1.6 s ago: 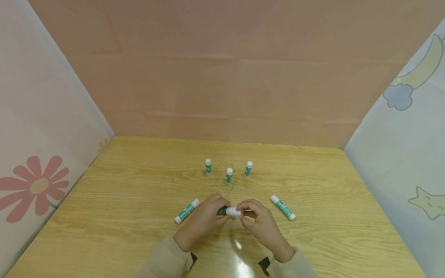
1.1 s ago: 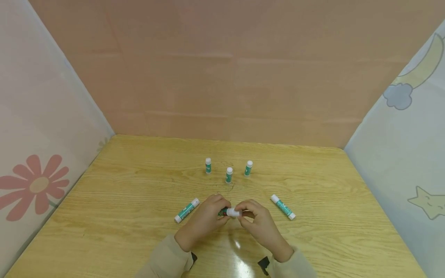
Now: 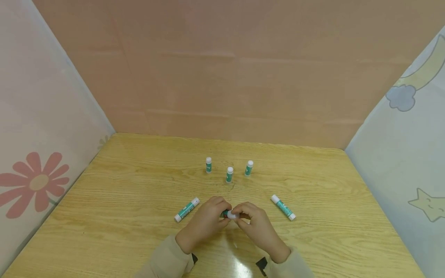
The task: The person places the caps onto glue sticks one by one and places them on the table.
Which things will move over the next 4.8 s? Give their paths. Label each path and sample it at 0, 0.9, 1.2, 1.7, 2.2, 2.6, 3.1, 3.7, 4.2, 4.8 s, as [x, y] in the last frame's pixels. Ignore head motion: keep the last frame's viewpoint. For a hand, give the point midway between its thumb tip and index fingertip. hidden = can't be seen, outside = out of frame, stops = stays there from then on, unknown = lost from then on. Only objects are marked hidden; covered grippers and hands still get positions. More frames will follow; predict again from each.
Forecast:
green and white glue stick: [225, 213] [222, 212] [221, 212] [216, 210] [209, 206] [203, 203] [197, 201] [190, 200] [185, 200] [183, 200]
white glue stick cap: [232, 215] [232, 213] [230, 213] [225, 209] [220, 204] [213, 199] [207, 196] [199, 194] [194, 194] [191, 195]
left hand: [234, 219] [236, 218] [234, 218] [227, 215] [220, 210] [213, 206] [207, 202] [200, 201] [195, 201] [193, 201]
right hand: [236, 221] [236, 217] [235, 217] [238, 217] [240, 217] [241, 217] [244, 219] [247, 222] [248, 225] [250, 227]

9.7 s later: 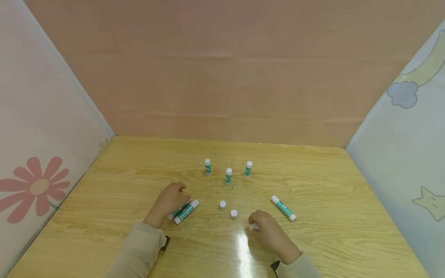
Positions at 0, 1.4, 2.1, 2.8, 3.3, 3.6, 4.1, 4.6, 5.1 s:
white glue stick cap: [254, 226] [249, 219] [248, 211] [246, 206] [247, 203] [247, 203] [249, 204] stops
left hand: [190, 194] [197, 180] [198, 177] [201, 176] [202, 174] [204, 172] [206, 170] [207, 167] [209, 166]
right hand: [254, 231] [250, 223] [249, 217] [248, 210] [249, 208] [249, 208] [251, 209] stops

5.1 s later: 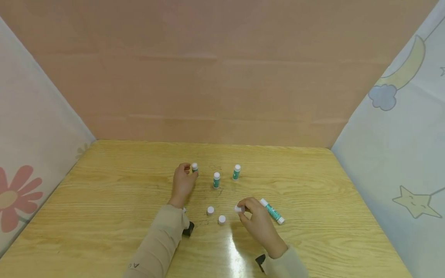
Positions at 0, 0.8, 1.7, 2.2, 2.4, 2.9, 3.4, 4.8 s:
green and white glue stick: [195, 170] [195, 170] [196, 173] [196, 173] [197, 174] [202, 183] [205, 192] [208, 204]
white glue stick cap: [239, 208] [239, 210] [239, 211] [236, 210] [236, 210] [237, 205] [236, 200] [229, 199]
left hand: [196, 170] [197, 169] [198, 173] [199, 173] [200, 174] [204, 183] [209, 192] [216, 207]
right hand: [241, 215] [242, 215] [241, 216] [239, 216] [239, 215] [240, 210] [239, 203] [232, 202]

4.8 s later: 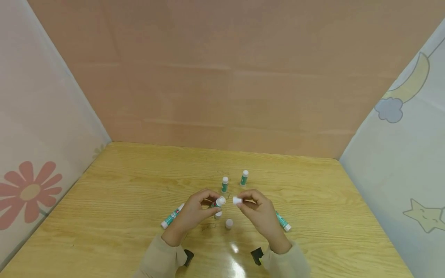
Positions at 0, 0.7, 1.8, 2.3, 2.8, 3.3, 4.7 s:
green and white glue stick: [217, 204] [218, 206] [218, 208] [217, 210] [218, 211] [219, 211] [215, 214]
white glue stick cap: [237, 201] [234, 204] [232, 207] [230, 210] [227, 210] [228, 211] [224, 209]
left hand: [225, 207] [227, 209] [229, 214] [228, 216] [228, 216] [230, 217] [225, 217]
right hand: [240, 204] [238, 206] [235, 209] [233, 213] [230, 214] [231, 215] [240, 213]

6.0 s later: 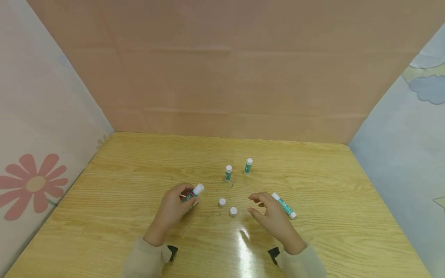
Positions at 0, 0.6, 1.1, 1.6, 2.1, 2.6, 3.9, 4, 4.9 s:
green and white glue stick: [191, 195] [178, 189] [172, 192] [169, 194] [169, 196] [170, 198] stops
white glue stick cap: [198, 189] [186, 183] [178, 186] [175, 188] [174, 190] [174, 193] stops
left hand: [198, 198] [186, 191] [179, 192] [175, 194] [174, 198] [173, 201] [176, 201] [176, 201] [175, 197]
right hand: [253, 207] [253, 207] [255, 208] [255, 209] [255, 210] [256, 205] [255, 190] [255, 189] [256, 186]

